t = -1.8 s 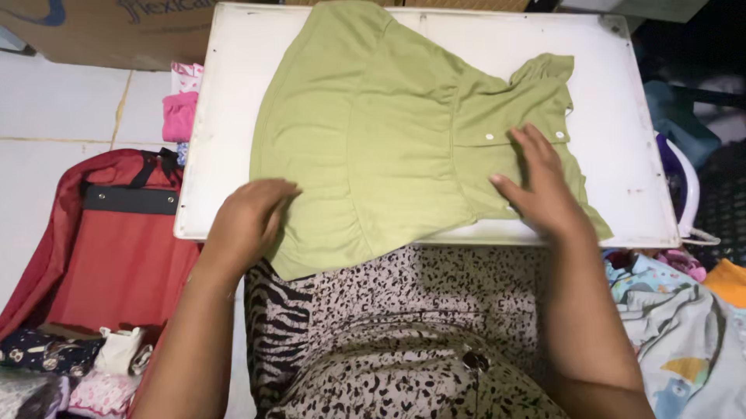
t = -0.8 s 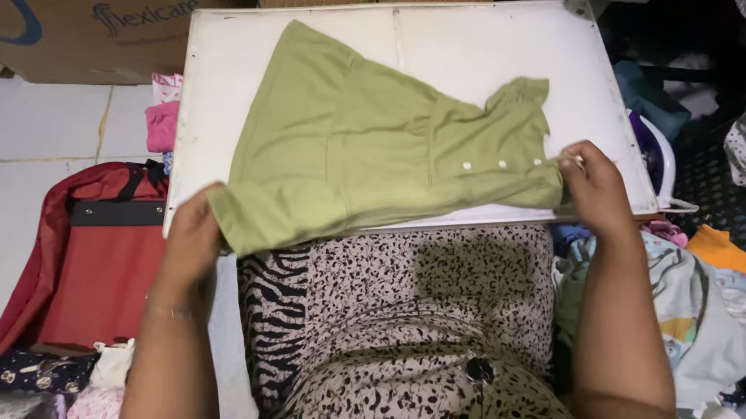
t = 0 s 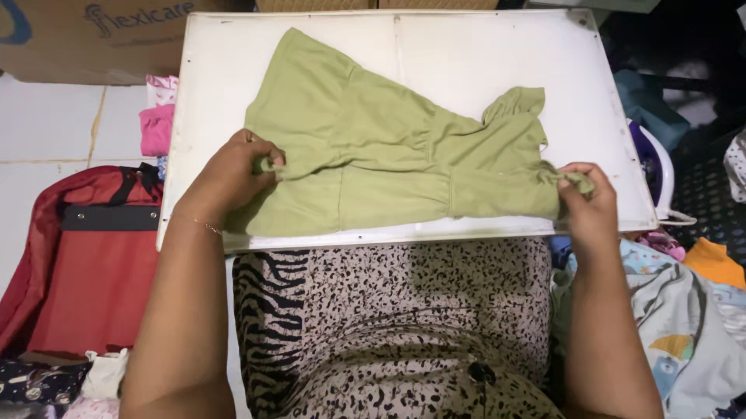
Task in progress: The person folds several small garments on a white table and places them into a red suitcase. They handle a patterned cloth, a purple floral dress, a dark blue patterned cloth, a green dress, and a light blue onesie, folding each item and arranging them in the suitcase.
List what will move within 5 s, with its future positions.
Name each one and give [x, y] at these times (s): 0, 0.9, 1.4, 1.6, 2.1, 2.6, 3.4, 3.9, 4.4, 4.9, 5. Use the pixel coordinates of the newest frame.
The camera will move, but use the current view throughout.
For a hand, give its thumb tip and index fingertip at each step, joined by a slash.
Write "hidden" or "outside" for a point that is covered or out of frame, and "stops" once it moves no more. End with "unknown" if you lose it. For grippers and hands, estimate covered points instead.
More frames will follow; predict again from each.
green dress: [385, 151] [386, 148] [390, 157] [395, 164] [399, 170] [397, 160] [398, 178] [395, 185] [389, 164] [407, 116] [408, 129]
left hand: [278, 182]/[279, 163] [271, 167]/[244, 120] [282, 113]/[258, 79] [300, 90]/[266, 58] [301, 90]/[287, 78] [273, 99]/[270, 82] [258, 213]/[262, 192] [270, 200]/[233, 165] [270, 112]/[257, 83] outside [399, 24]/outside
right hand: [561, 180]/[564, 173] [555, 170]/[579, 156] [550, 127]/[570, 109] [533, 127]/[558, 101] [529, 132]/[533, 117] [564, 134]/[578, 120] [568, 190]/[566, 180] [542, 219]/[546, 186] [532, 215]/[537, 196] [425, 267]/[418, 255] [408, 268]/[403, 249]

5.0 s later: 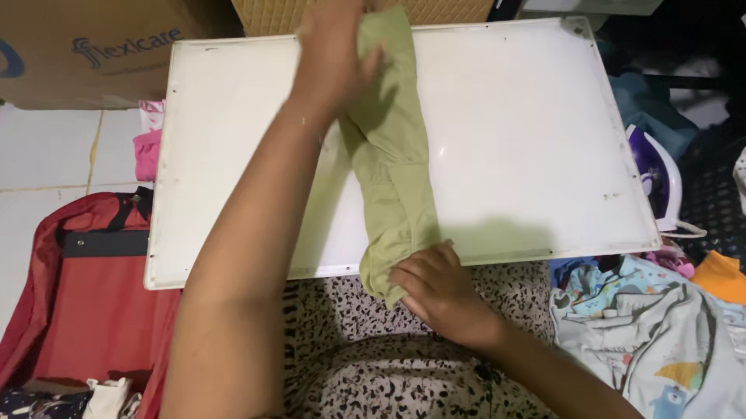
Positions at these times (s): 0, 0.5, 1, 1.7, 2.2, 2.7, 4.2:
green dress: [390, 151] [374, 153] [371, 154] [361, 148] [364, 146] [357, 146] [361, 158]
left hand: [377, 49]/[367, 15] [378, 321]/[381, 225] [366, 265]/[370, 240] [362, 222]/[355, 190] [366, 223]/[361, 202] stops
right hand: [398, 289]/[391, 271] [431, 278]/[410, 246] [376, 268]/[386, 242] [394, 223]/[393, 205] [380, 247]/[383, 213] [403, 208]/[401, 186] [385, 240]/[393, 198]

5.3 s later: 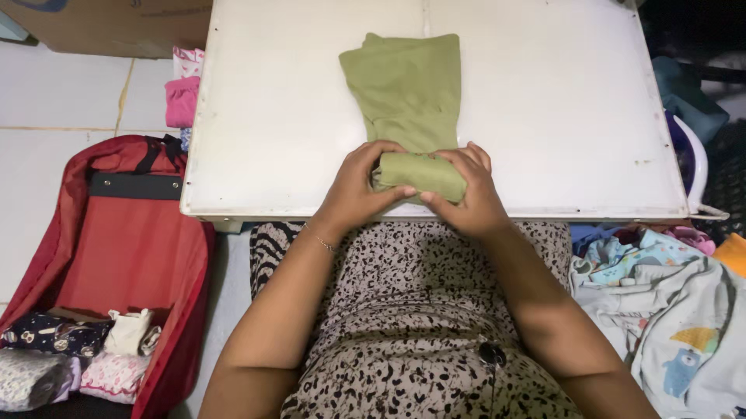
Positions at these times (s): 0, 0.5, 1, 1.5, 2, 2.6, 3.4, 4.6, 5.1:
green dress: [411, 128] [407, 131] [411, 139] [412, 146] [410, 148] [415, 153] [416, 158] [418, 167] [413, 174]
left hand: [418, 192]/[405, 153] [407, 170]/[398, 143] [408, 177]/[397, 151] [411, 185]/[393, 138] [404, 162]/[390, 153] [414, 191]/[389, 125] [410, 176]/[387, 132] [409, 179]/[380, 132] [394, 231]/[383, 205]
right hand: [421, 198]/[432, 154] [416, 202]/[425, 147] [418, 201]/[449, 139] [422, 197]/[438, 146] [415, 202]/[445, 137] [436, 178]/[459, 137] [428, 194]/[448, 137] [431, 185]/[448, 139] [436, 177]/[453, 153]

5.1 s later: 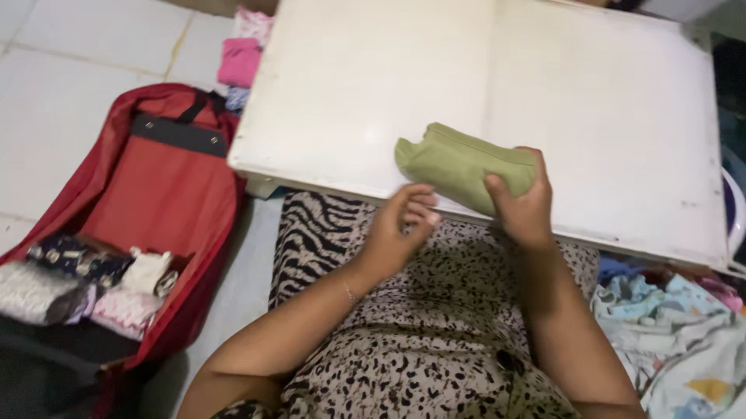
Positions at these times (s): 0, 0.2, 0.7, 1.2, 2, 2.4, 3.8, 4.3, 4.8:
green dress: [466, 166] [447, 175] [313, 199] [124, 216] [14, 326] [58, 339] [56, 305] stops
left hand: [435, 219]/[426, 193] [438, 228]/[414, 184] [331, 216]/[308, 178] [147, 214]/[132, 188] outside [18, 327]/outside [338, 172]/[336, 146] [489, 211]/[504, 175] [533, 226]/[549, 187]
right hand: [486, 175]/[506, 155] [471, 183]/[491, 161] [353, 230]/[363, 190] [189, 236]/[175, 187] [109, 310]/[80, 270] [122, 315]/[101, 282] [401, 183]/[396, 172] [553, 202]/[555, 193] [657, 274]/[670, 270]

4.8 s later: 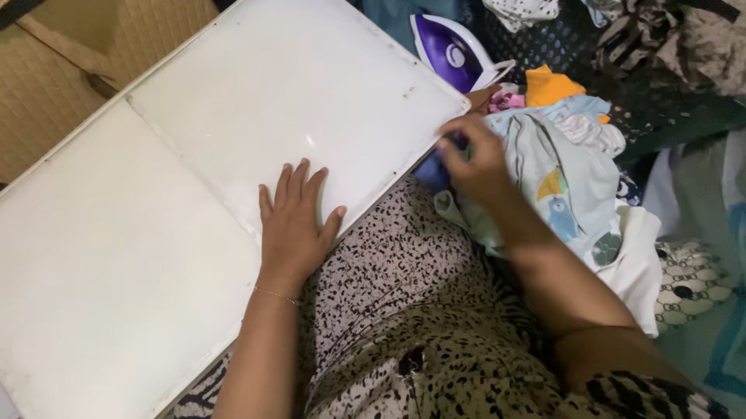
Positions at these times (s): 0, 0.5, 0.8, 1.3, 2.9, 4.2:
light blue long-sleeved baby top: [550, 186] [516, 180] [495, 175] [343, 214] [185, 160] [169, 214]
left hand: [342, 210]/[321, 172] [337, 209]/[315, 173] [339, 208]/[315, 173] [339, 255]/[317, 218] [53, 169]/[54, 149] [124, 302]/[120, 293]
right hand: [443, 145]/[446, 133] [531, 113]/[537, 107] [527, 77]/[523, 80] [339, 138]/[324, 139] [264, 208]/[261, 189] [284, 173]/[282, 176]

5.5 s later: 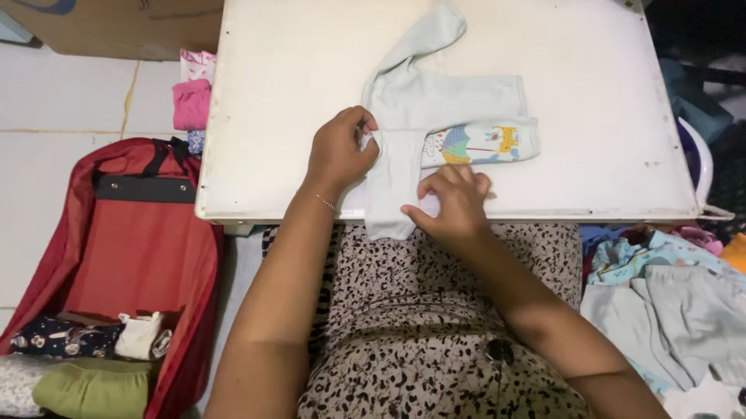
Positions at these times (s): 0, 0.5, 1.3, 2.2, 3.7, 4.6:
light blue long-sleeved baby top: [434, 119] [440, 119] [448, 119] [433, 148] [429, 157] [445, 166]
left hand: [372, 141]/[369, 130] [370, 147]/[379, 138] [382, 129]/[374, 120] [360, 122]/[356, 101] [364, 133]/[374, 133] [370, 132]/[380, 130]
right hand: [412, 208]/[428, 198] [504, 134]/[518, 114] [447, 171]/[450, 148] [510, 126]/[512, 111] [464, 109]/[457, 105] [427, 222]/[427, 214]

